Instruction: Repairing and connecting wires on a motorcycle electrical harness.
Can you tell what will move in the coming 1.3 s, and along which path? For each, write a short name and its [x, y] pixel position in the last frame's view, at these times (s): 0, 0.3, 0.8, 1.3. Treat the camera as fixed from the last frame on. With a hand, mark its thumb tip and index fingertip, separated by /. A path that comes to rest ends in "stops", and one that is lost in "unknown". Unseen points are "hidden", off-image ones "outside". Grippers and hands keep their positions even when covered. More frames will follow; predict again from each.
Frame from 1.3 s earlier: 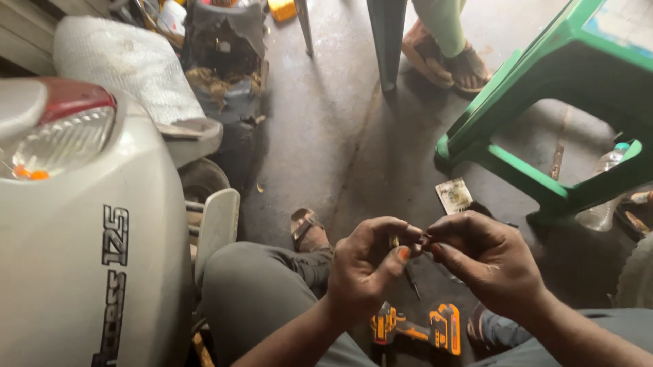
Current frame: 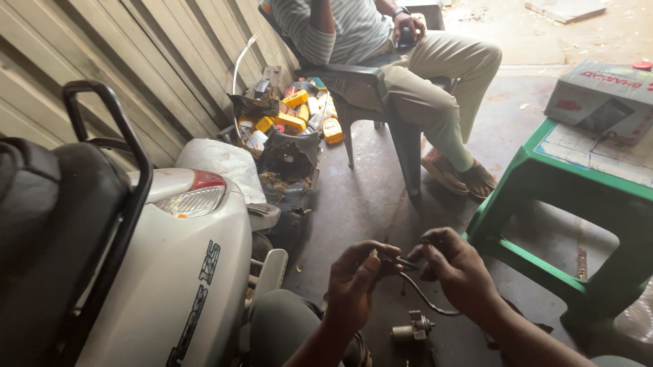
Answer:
black cable with metal terminal: [410, 281] [393, 280] [405, 277] [420, 273]
left hand: [373, 258]/[383, 245] [359, 245]/[372, 239] [376, 257]/[386, 250] [392, 258]/[399, 250]
right hand: [426, 249]/[421, 243] [412, 234]/[407, 228] [419, 252]/[418, 246] [447, 274]/[449, 265]

